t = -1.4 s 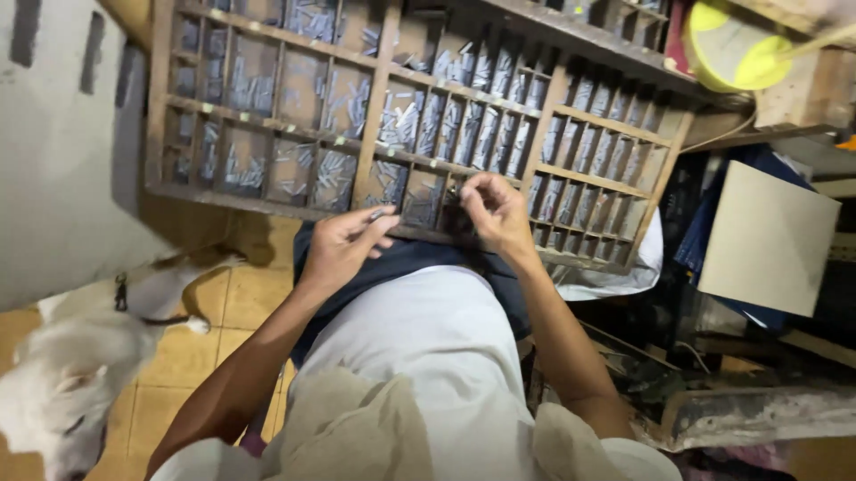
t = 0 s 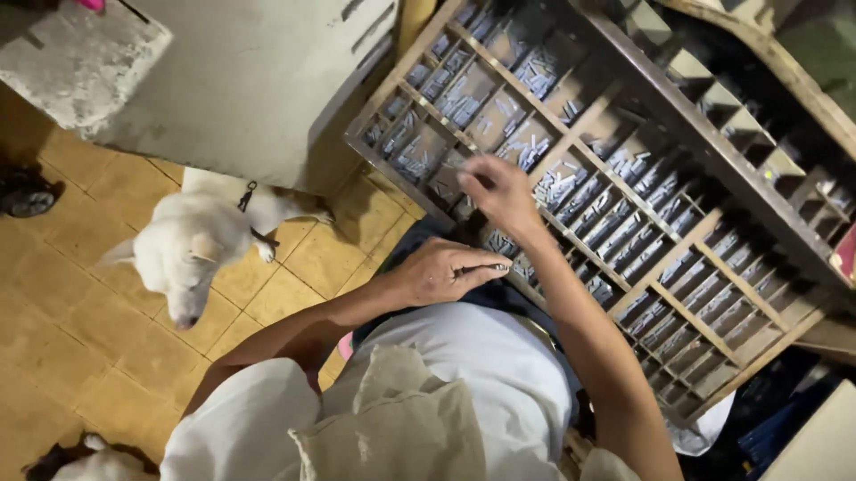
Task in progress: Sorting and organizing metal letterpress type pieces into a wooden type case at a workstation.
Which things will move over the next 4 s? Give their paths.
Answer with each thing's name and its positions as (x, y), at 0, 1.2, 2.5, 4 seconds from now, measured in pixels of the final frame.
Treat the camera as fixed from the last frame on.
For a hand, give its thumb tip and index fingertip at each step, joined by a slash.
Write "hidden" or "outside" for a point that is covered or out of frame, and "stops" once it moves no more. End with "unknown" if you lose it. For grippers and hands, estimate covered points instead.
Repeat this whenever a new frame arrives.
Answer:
row of metal type pieces: (498, 267) (487, 243) (526, 247) (513, 241)
left hand: (500, 267)/(514, 257) (485, 250)/(503, 241) (527, 253)/(542, 240) (511, 246)/(528, 236)
right hand: (456, 180)/(458, 170) (615, 126)/(616, 141) (602, 194)/(604, 188) (614, 113)/(616, 129)

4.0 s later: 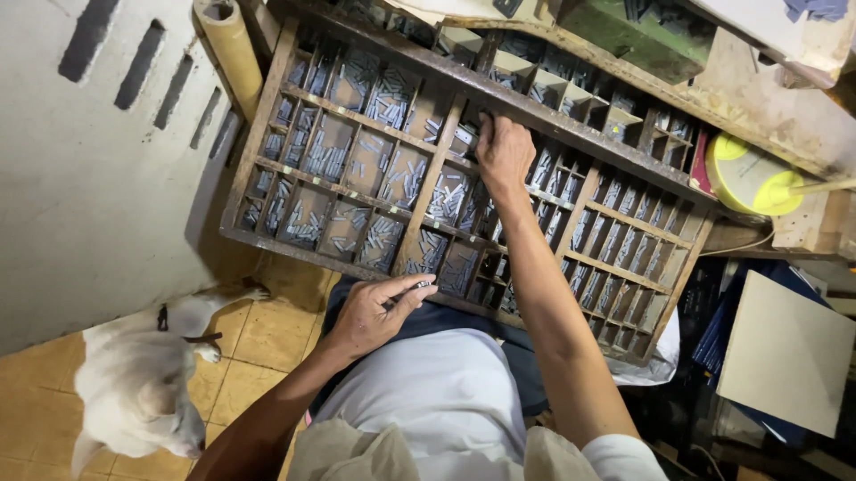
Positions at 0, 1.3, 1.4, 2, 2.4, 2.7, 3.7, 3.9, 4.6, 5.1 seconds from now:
row of metal type pieces: (423, 283) (467, 285) (475, 293) (450, 293) (451, 297) (456, 297) (432, 293) (428, 292) (421, 288) hidden
left hand: (422, 289)/(434, 273) (464, 288)/(474, 269) (470, 295)/(480, 277) (450, 299)/(465, 281) (452, 302)/(467, 283) (454, 302)/(469, 283) (431, 304)/(441, 281) (428, 301)/(436, 276) (423, 290)/(431, 269) (397, 272)/(408, 255)
right hand: (479, 120)/(488, 131) (475, 292)/(478, 271) (474, 302)/(479, 282) (478, 252)/(479, 248) (477, 246)/(478, 240) (483, 227)/(493, 212) (503, 230)/(503, 225) (461, 219)/(460, 214) (421, 296)/(418, 278) (535, 263)/(535, 259)

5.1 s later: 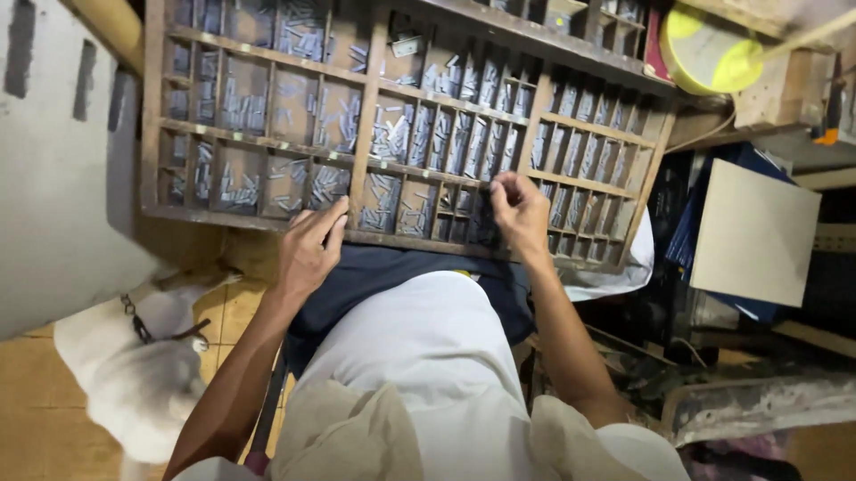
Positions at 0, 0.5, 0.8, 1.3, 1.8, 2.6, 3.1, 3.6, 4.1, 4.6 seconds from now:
row of metal type pieces: hidden hidden outside outside outside outside (438, 179) (432, 230) (428, 224) (364, 262)
left hand: (344, 219)/(350, 198) (339, 219)/(343, 198) (339, 222)/(345, 196) (339, 225)/(347, 198) (340, 225)/(346, 199) (437, 110)/(454, 57) (420, 189)/(437, 172) (424, 230)/(437, 216) (422, 229)/(432, 215) (355, 273)/(357, 255)
right hand: (490, 185)/(489, 181) (480, 157)/(475, 150) (524, 75)/(518, 70) outside outside outside (432, 194)/(446, 171) (436, 236)/(442, 218) (440, 228)/(443, 219) (282, 216)/(281, 205)

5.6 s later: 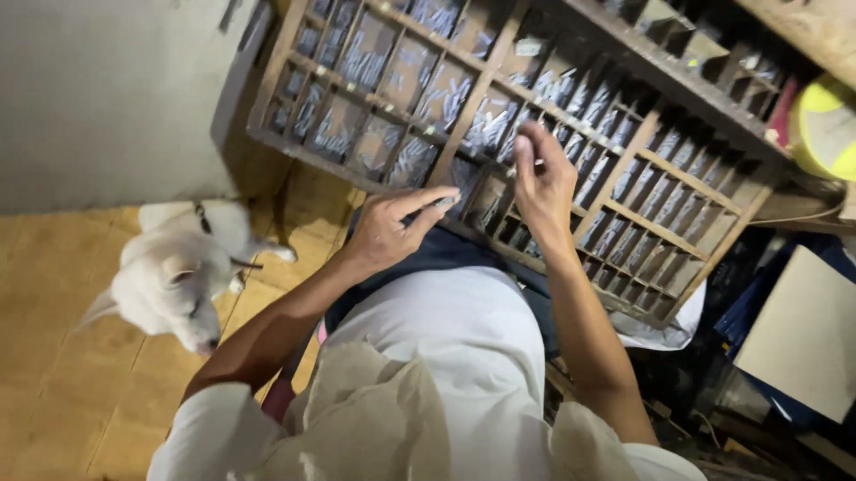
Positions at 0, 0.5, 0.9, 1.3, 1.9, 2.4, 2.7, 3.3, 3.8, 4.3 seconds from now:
row of metal type pieces: (445, 202) (451, 211) (423, 204) (425, 206) (480, 223) (472, 220) (438, 210) (441, 216) (439, 214) (455, 222)
left hand: (448, 203)/(460, 187) (450, 211)/(462, 195) (432, 212)/(439, 198) (434, 214)/(442, 204) (477, 219)/(494, 205) (466, 225)/(476, 209) (443, 222)/(454, 208) (449, 224)/(457, 208) (445, 221)/(455, 207) (457, 225)/(471, 210)
right hand: (516, 143)/(515, 126) (450, 219)/(455, 204) (461, 153)/(467, 146) (494, 175)/(499, 167) (504, 215)/(502, 203) (478, 222)/(480, 213) (520, 139)/(519, 141) (507, 173)/(544, 133) (496, 201)/(505, 190) (513, 215)/(511, 205)

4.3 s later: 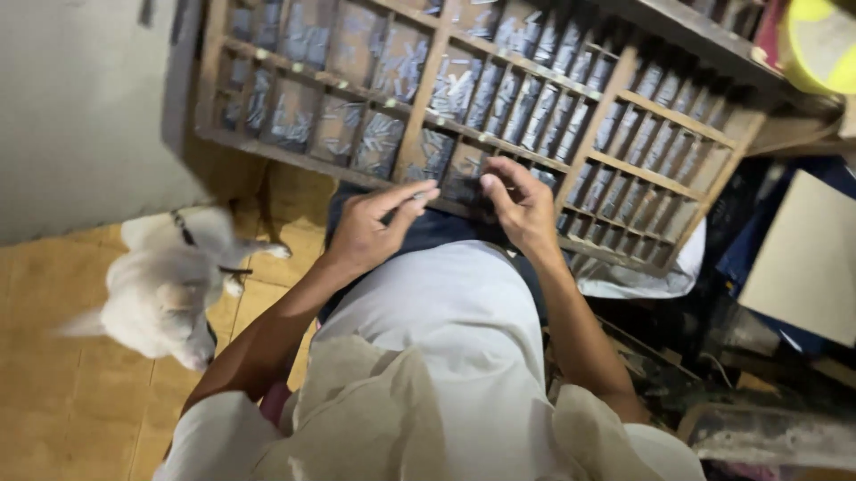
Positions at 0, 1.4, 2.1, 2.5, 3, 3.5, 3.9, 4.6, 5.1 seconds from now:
row of metal type pieces: (420, 195) (399, 204) (391, 183) hidden hidden hidden hidden hidden hidden
left hand: (423, 197)/(435, 180) (394, 212)/(407, 185) (380, 199)/(387, 168) (390, 202)/(395, 168) (382, 198)/(390, 171) (379, 197)/(386, 172) (376, 187)/(389, 163) outside outside
right hand: (487, 178)/(484, 168) (314, 132)/(310, 122) (400, 191)/(389, 170) (455, 190)/(453, 183) (551, 127)/(554, 106) (574, 70)/(582, 23) outside outside outside

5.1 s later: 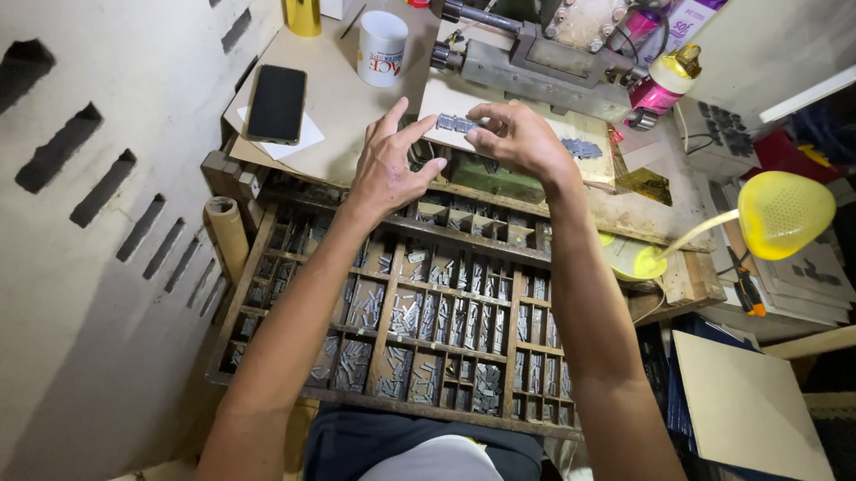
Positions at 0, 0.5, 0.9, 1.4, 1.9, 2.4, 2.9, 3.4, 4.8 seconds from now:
row of metal type pieces: (468, 127) (479, 132) (496, 141) (499, 142) (493, 165) (418, 352) (415, 374) (376, 391) (351, 384)
left hand: (441, 164)/(434, 120) (440, 168)/(430, 117) (455, 172)/(448, 125) (468, 175)/(467, 137) (466, 184)/(481, 153) (410, 358)/(423, 334) (413, 377)/(419, 359) (378, 397)/(383, 384) (351, 386)/(355, 368)
right hand: (473, 143)/(468, 125) (476, 144)/(478, 135) (496, 152)/(501, 122) (497, 155)/(503, 124) (486, 174)/(498, 154) (418, 362)/(426, 341) (421, 379)/(425, 365) (397, 330)/(401, 331) (354, 388)/(351, 374)

